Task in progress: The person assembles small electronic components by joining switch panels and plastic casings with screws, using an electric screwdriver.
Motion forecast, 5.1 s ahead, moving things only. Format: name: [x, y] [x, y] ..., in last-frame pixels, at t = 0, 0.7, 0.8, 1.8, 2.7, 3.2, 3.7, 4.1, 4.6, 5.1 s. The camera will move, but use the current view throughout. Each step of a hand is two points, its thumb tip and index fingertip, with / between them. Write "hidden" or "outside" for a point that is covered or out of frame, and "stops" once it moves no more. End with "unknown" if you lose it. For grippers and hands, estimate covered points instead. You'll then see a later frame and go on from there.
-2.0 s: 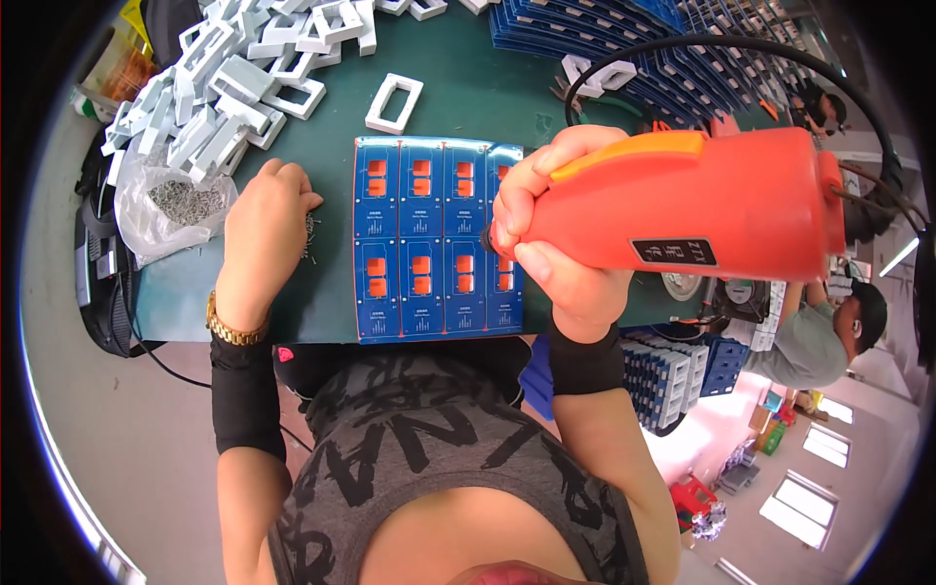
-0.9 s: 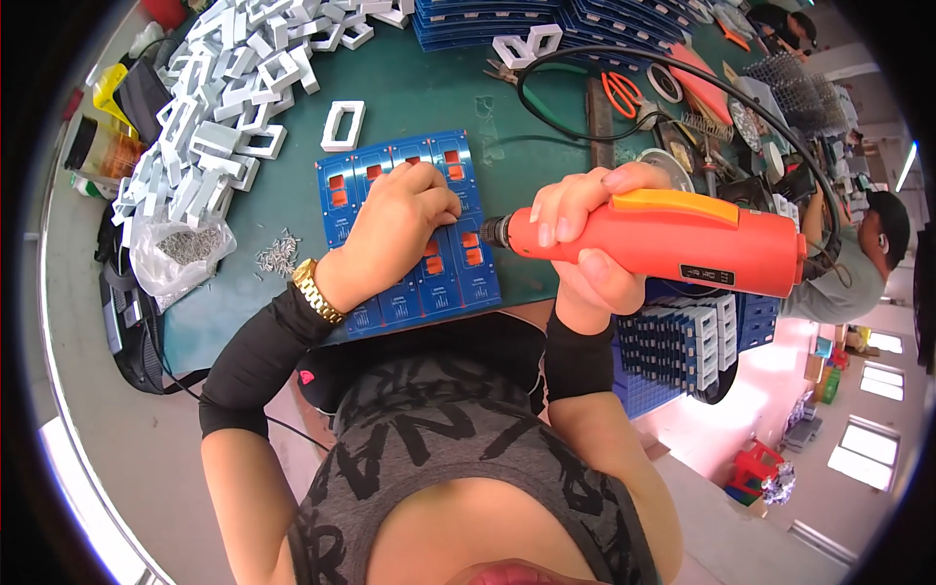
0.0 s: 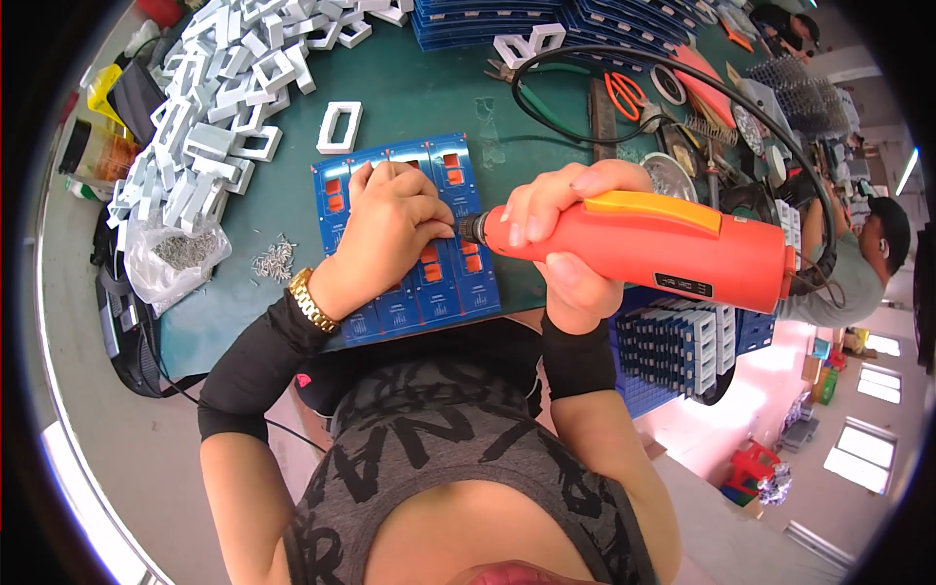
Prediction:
red electric screwdriver: [636, 246] [596, 167] [594, 169] [680, 280] [676, 207] [675, 221] [674, 274] [669, 295] [658, 287] [666, 200]
left hand: [443, 231]/[441, 220] [297, 238]/[286, 233] [297, 238]/[288, 232] [453, 226]/[457, 210] [489, 258]/[492, 238] [493, 207]/[499, 205] [469, 212]/[475, 205] [462, 221]/[476, 211] [463, 220]/[467, 213] [454, 225]/[459, 211]
right hand: [542, 258]/[591, 177] [466, 245]/[471, 146] [462, 244]/[468, 145] [609, 280]/[668, 216] [652, 190]/[677, 159] [655, 197]/[681, 169] [637, 260]/[682, 210] [604, 275]/[659, 216] [603, 271]/[659, 218] [531, 208]/[575, 136]

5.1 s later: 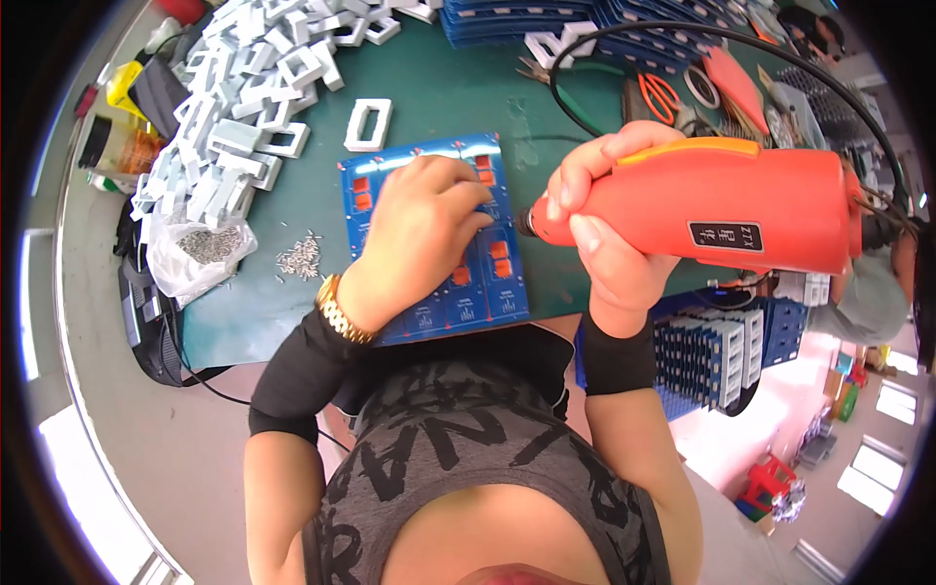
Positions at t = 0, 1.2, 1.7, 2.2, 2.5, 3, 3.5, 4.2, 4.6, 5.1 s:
red electric screwdriver: [702, 208] [689, 297] [681, 336] [678, 340] [671, 347] [669, 341] [640, 356] [592, 336] [577, 336] [597, 284]
left hand: [483, 225]/[488, 212] [313, 225]/[314, 219] [477, 277]/[480, 266] [483, 279]/[483, 268] [485, 283]/[489, 275] [476, 284]/[481, 273] [377, 239]/[371, 219] [313, 242]/[308, 235] [327, 255]/[318, 238] [310, 228]/[306, 221]
right hand: [562, 212]/[609, 137] [656, 336]/[704, 238] [623, 351]/[680, 286] [615, 364]/[678, 298] [605, 373]/[668, 308] [624, 369]/[687, 301] [570, 363]/[642, 290] [534, 373]/[597, 290] [513, 375]/[558, 291] [555, 340]/[599, 247]

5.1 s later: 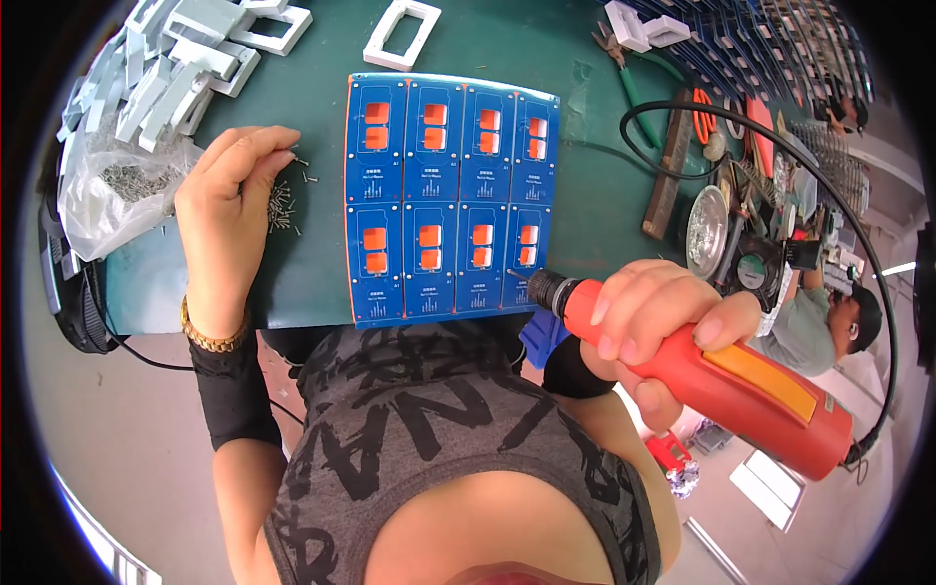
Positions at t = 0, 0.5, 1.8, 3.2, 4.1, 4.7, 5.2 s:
red electric screwdriver: [702, 373] [682, 398] [678, 388] [665, 420] [717, 120] [589, 36] [601, 67]
blue circuit board panel: [455, 202] [455, 202] [455, 202] [455, 202] [428, 206] [473, 168] [516, 144]
left hand: [286, 152]/[283, 143] [391, 233]/[403, 231] [472, 271]/[482, 257] [478, 303]/[504, 271] [439, 153]/[470, 82] [472, 136]/[479, 87] [625, 34]/[572, 16]
right hand: [646, 409]/[710, 335] [650, 438]/[721, 415] [639, 427]/[716, 378] [591, 446]/[690, 407] [663, 118]/[693, 89] [586, 62]/[625, 46] [657, 142]/[613, 102]

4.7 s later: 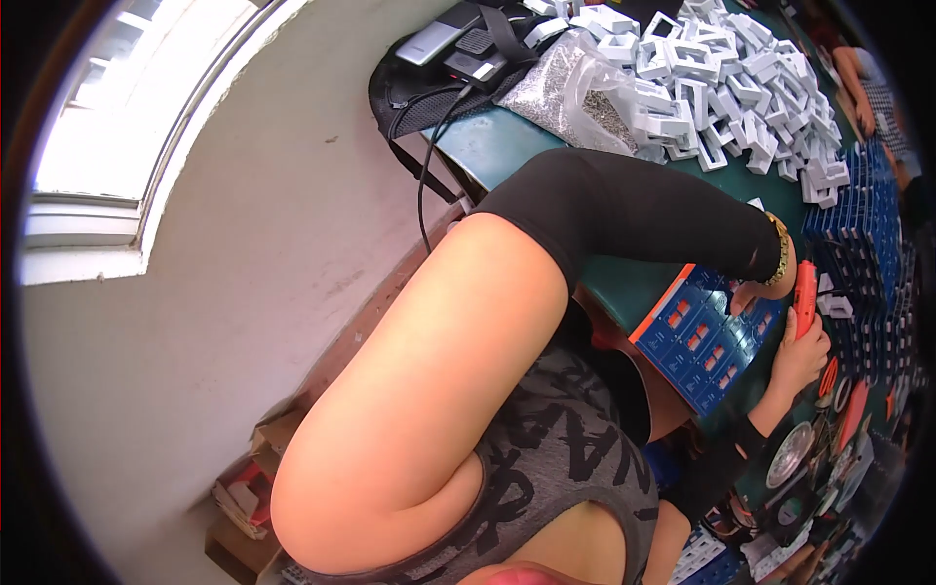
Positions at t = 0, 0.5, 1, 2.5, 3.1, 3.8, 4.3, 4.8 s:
red electric screwdriver: [806, 297] [804, 319] [801, 347] stops
blue circuit board panel: [712, 331] [777, 330] [734, 401] hidden hidden hidden hidden hidden
white rectangular plastic casing: [751, 221] [751, 221] [751, 221] [751, 221] [751, 221] [751, 221] [751, 221] [777, 264]
white rectangular plastic casing: hidden hidden hidden hidden [807, 181] [807, 181] [792, 172] [780, 289]
left hand: [729, 312]/[742, 286] [846, 309]/[826, 286] [816, 327]/[835, 291] [690, 446]/[704, 447] [723, 456]/[727, 453] [725, 456]/[729, 454] [747, 163]/[765, 144] [747, 251]/[743, 233]
right hand: [796, 313]/[818, 316] [813, 378]/[808, 343] [747, 401]/[742, 371] [647, 488]/[682, 475] [530, 407]/[506, 394] [516, 440]/[493, 449] [774, 260]/[786, 247] [753, 270]/[784, 237]

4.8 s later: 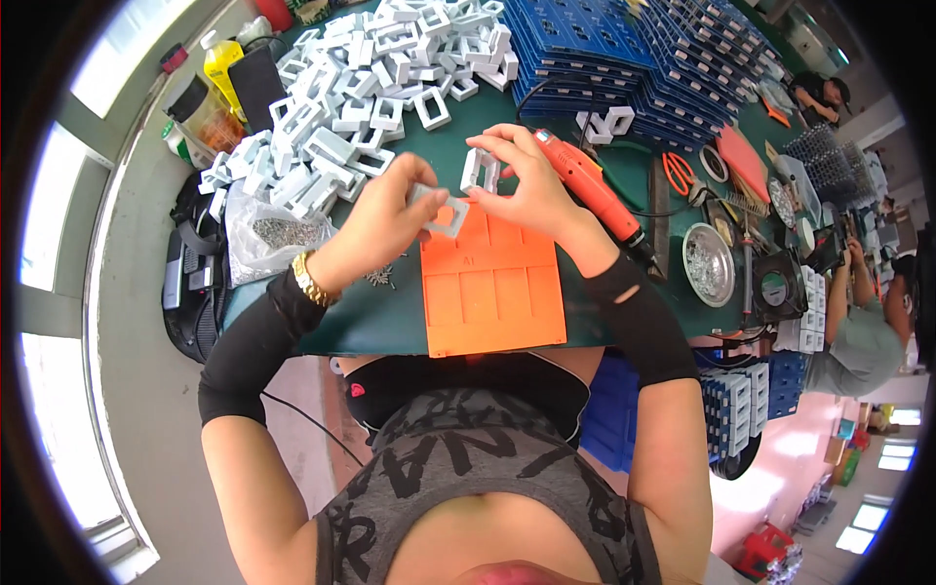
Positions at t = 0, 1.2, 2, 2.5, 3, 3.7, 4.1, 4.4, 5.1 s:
white rectangular plastic casing: [481, 173] [497, 205] [472, 226] stops
white rectangular plastic casing: [437, 211] [433, 231] [438, 221] hidden hidden [435, 223] stops
white rectangular plastic casing: [431, 108] [431, 108] [431, 108] [431, 108] [438, 115] [557, 230] [536, 215] stops
white rectangular plastic casing: [386, 114] [386, 114] [386, 114] [386, 114] [386, 114] [467, 149] [508, 219] [510, 219] [503, 216]
left hand: [441, 198]/[429, 190] [430, 262]/[418, 222] [431, 257]/[446, 211] [456, 276]/[457, 207] [464, 284]/[462, 211] [460, 168]/[452, 156] [497, 244]/[501, 213] [494, 241]/[507, 198] [527, 290]/[546, 228]
right hand: [473, 198]/[468, 148] [489, 234]/[472, 191] [467, 254]/[471, 202] [471, 237]/[469, 186] [435, 116]/[445, 117] [546, 237]/[550, 214] [543, 244]/[530, 233] [532, 245]/[523, 233] [560, 207]/[558, 182]

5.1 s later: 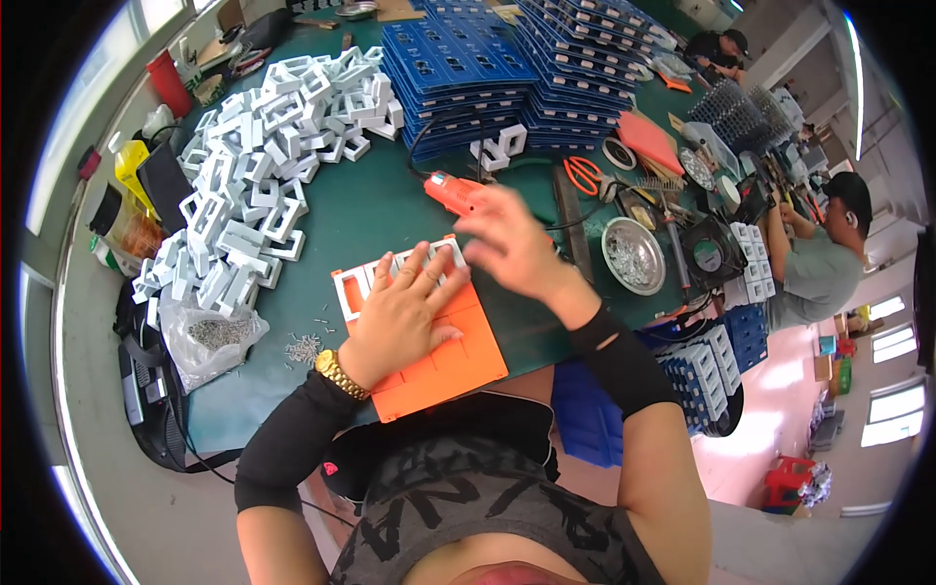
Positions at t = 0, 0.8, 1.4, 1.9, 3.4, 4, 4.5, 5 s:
white rectangular plastic casing: [512, 140] [538, 207] [481, 345] [482, 352] [408, 355] [404, 350] [404, 350] hidden
white rectangular plastic casing: [490, 154] [490, 154] [440, 244] [389, 351] [380, 372] [375, 367] [387, 372] [421, 386]
left hand: [459, 334]/[462, 270] [457, 320]/[459, 259] [503, 167]/[511, 158] [393, 386]/[365, 373] [402, 401]/[375, 359] [430, 433]/[435, 365] [393, 402]/[355, 342] [392, 434]/[395, 349]
right hand: [472, 246]/[463, 222] [548, 213]/[547, 190] [481, 382]/[492, 328] [493, 394]/[484, 357] [422, 388]/[424, 369] [446, 285]/[431, 246] [454, 289]/[421, 268] [411, 365]/[372, 340]

